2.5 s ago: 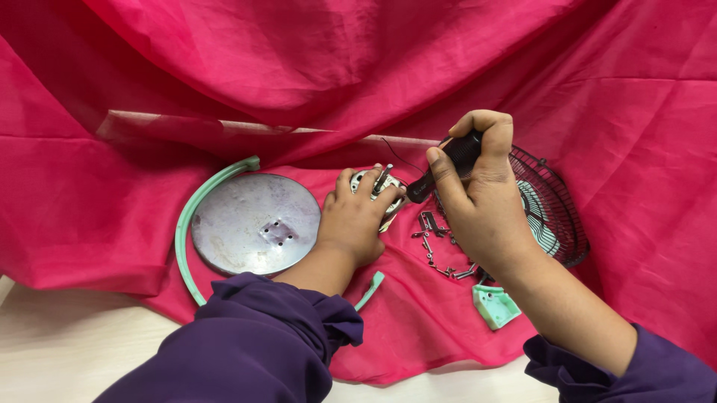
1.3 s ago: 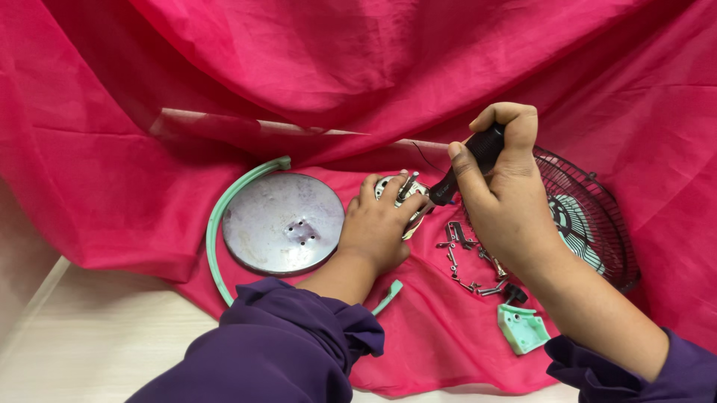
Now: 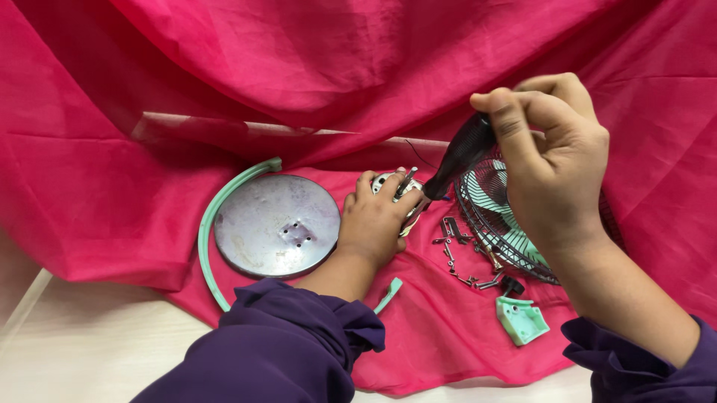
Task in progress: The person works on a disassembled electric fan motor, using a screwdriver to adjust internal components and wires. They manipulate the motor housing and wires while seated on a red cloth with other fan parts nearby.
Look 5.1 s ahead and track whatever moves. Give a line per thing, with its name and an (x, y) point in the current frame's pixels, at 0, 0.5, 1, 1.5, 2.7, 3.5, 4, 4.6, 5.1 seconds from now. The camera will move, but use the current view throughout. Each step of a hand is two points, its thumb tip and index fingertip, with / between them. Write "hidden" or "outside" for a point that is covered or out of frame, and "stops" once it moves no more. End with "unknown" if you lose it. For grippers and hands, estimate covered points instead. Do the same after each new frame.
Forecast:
black-handled screwdriver: (448, 171) (455, 166) (460, 170) (451, 170) (464, 163) stops
left hand: (396, 242)/(420, 194) (397, 238)/(420, 192) (398, 238)/(422, 191) (400, 237)/(424, 190) (403, 240)/(425, 191) (403, 237)/(425, 188) (402, 238)/(424, 191) (400, 234)/(425, 189) (403, 231)/(425, 173)
right hand: (489, 104)/(481, 94) (483, 108)/(490, 105) (471, 115)/(489, 103) (450, 139)/(473, 103) (500, 135)/(508, 92) (488, 124)/(484, 100) (492, 124)/(507, 98) (499, 114)/(499, 94) (497, 115)/(498, 95)

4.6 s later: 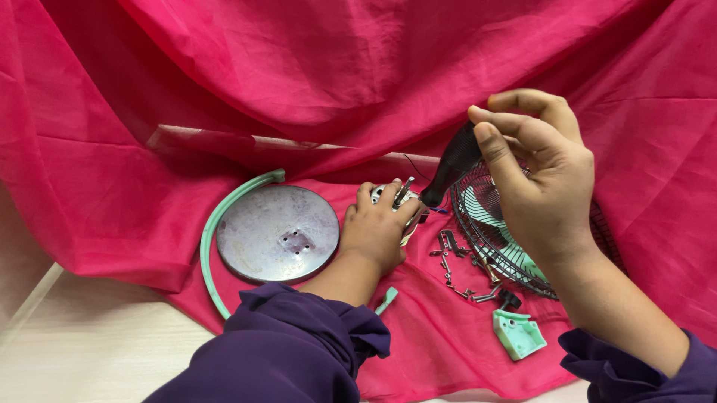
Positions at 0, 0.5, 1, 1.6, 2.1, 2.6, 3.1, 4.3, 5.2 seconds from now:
black-handled screwdriver: (444, 179) (445, 182) (446, 185) (443, 185) (441, 183) (437, 183) (433, 185) (438, 180) (429, 181)
left hand: (394, 249)/(417, 205) (396, 246)/(418, 190) (396, 251)/(418, 195) (394, 248)/(416, 194) (394, 249)/(417, 194) (392, 252)/(414, 196) (390, 256)/(413, 208) (393, 257)/(415, 201) (393, 257)/(413, 202)
right hand: (476, 133)/(475, 114) (473, 134)/(474, 116) (467, 142)/(473, 122) (455, 146)/(465, 120) (464, 150)/(484, 120) (456, 146)/(471, 120) (450, 145)/(458, 126) (473, 152)/(484, 91) (450, 145)/(443, 113)

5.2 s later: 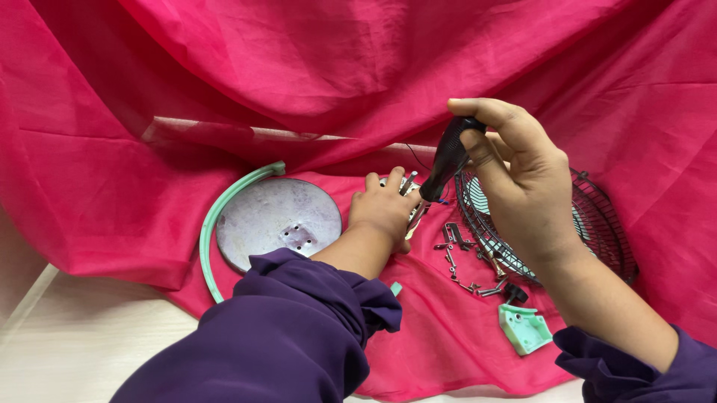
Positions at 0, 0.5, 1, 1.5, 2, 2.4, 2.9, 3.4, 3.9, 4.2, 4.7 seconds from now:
black-handled screwdriver: (440, 174) (447, 174) (450, 175) (452, 174) (444, 168) (442, 170) (449, 173) (437, 168) (458, 178) (479, 175) (505, 160)
metal fan motor: (401, 204) (400, 204) (401, 203) (401, 204) (400, 202) (399, 203) (400, 203) (402, 203) (455, 220) stops
left hand: (399, 253)/(419, 197) (399, 253)/(419, 194) (398, 252)/(418, 194) (401, 252)/(422, 191) (397, 250)/(414, 194) (397, 251)/(416, 194) (398, 251)/(419, 192) (399, 251)/(417, 197) (455, 214)/(441, 150) (504, 175)/(489, 121) (521, 157)/(516, 124)
right hand: (463, 135)/(456, 102) (463, 130)/(469, 100) (492, 142)/(485, 108) (471, 139)/(488, 112) (475, 137)/(478, 99) (468, 136)/(473, 107) (460, 128)/(490, 106) (452, 134)/(463, 103) (482, 142)/(486, 113) (475, 153)/(493, 130) (528, 150)/(533, 118)

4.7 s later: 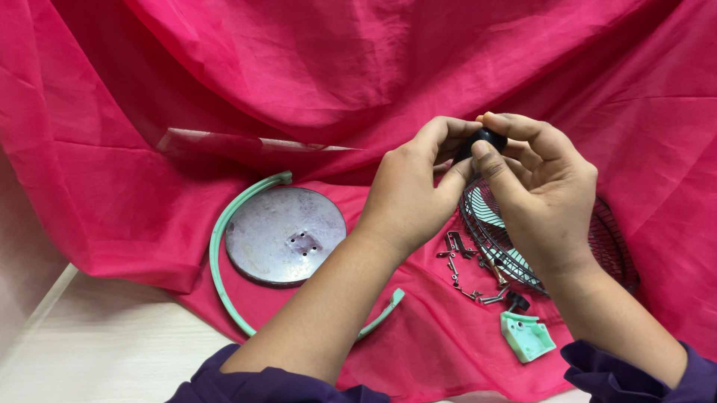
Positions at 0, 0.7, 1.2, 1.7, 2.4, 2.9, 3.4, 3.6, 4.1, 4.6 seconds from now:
black-handled screwdriver: (465, 159) (443, 167) (470, 175) (470, 198) (441, 174) (420, 178) (425, 176) (437, 186) (493, 238) (443, 252)
left hand: (479, 156)/(476, 124) (457, 166)/(447, 132) (498, 205)/(482, 124) (490, 195)/(481, 153) (467, 189)/(443, 148) (409, 223)/(410, 168) (397, 235)/(411, 173) (400, 229)/(404, 167) (383, 250)/(390, 165) (384, 262)/(393, 193)
right hand: (484, 149)/(490, 119) (450, 162)/(457, 128) (488, 154)/(502, 132) (487, 170)/(497, 155) (439, 168)/(438, 117) (417, 154)/(419, 122) (420, 139)/(438, 125) (443, 160)/(466, 137) (546, 241)/(557, 242) (450, 293)/(452, 291)

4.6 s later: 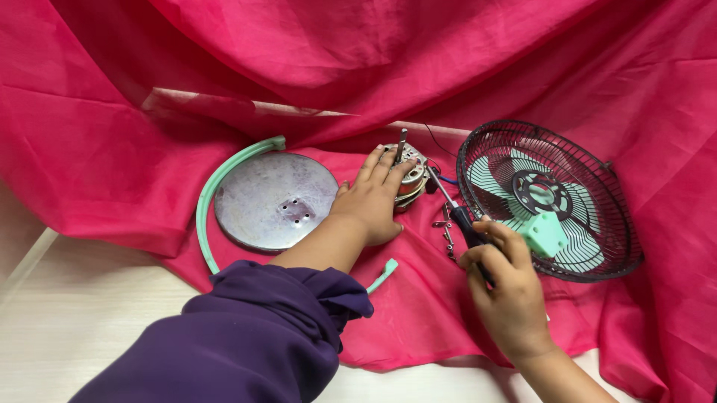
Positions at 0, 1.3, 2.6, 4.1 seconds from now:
black-handled screwdriver: (463, 222) (413, 266) stops
left hand: (399, 230)/(412, 160) (383, 245)/(396, 237) (377, 246)/(391, 248) (374, 249)/(389, 246)
right hand: (466, 263)/(469, 261) (474, 242)/(469, 217) (459, 237)/(457, 230) (463, 237)/(457, 235)

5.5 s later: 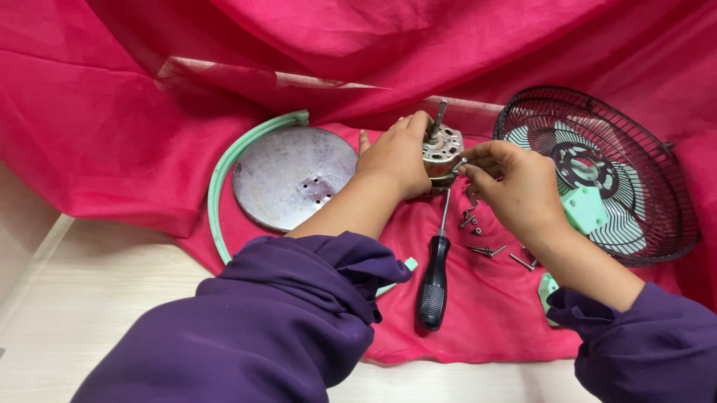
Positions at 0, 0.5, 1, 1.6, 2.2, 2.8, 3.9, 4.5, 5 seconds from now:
metal fan motor: (436, 154) (436, 156) (435, 156) (430, 154) (428, 142) (417, 125) (410, 158) stops
small silver screw: (459, 165) (445, 177) (453, 170) (464, 164) (468, 153) (457, 161) (429, 196) (423, 199) (424, 201)
left hand: (439, 186)/(425, 130) (441, 186)/(426, 131) (450, 178)/(418, 118) (452, 173)/(412, 107) (430, 170)/(411, 108) (405, 148)/(430, 89) (425, 197)/(429, 193) (422, 197)/(420, 196) (423, 210)/(419, 199)
right hand: (464, 168)/(465, 157) (457, 176)/(459, 166) (457, 174)/(460, 169) (475, 166)/(471, 158) (481, 161)/(481, 154) (465, 166)/(461, 159) (456, 205)/(445, 192) (447, 215)/(439, 155) (448, 206)/(435, 155)

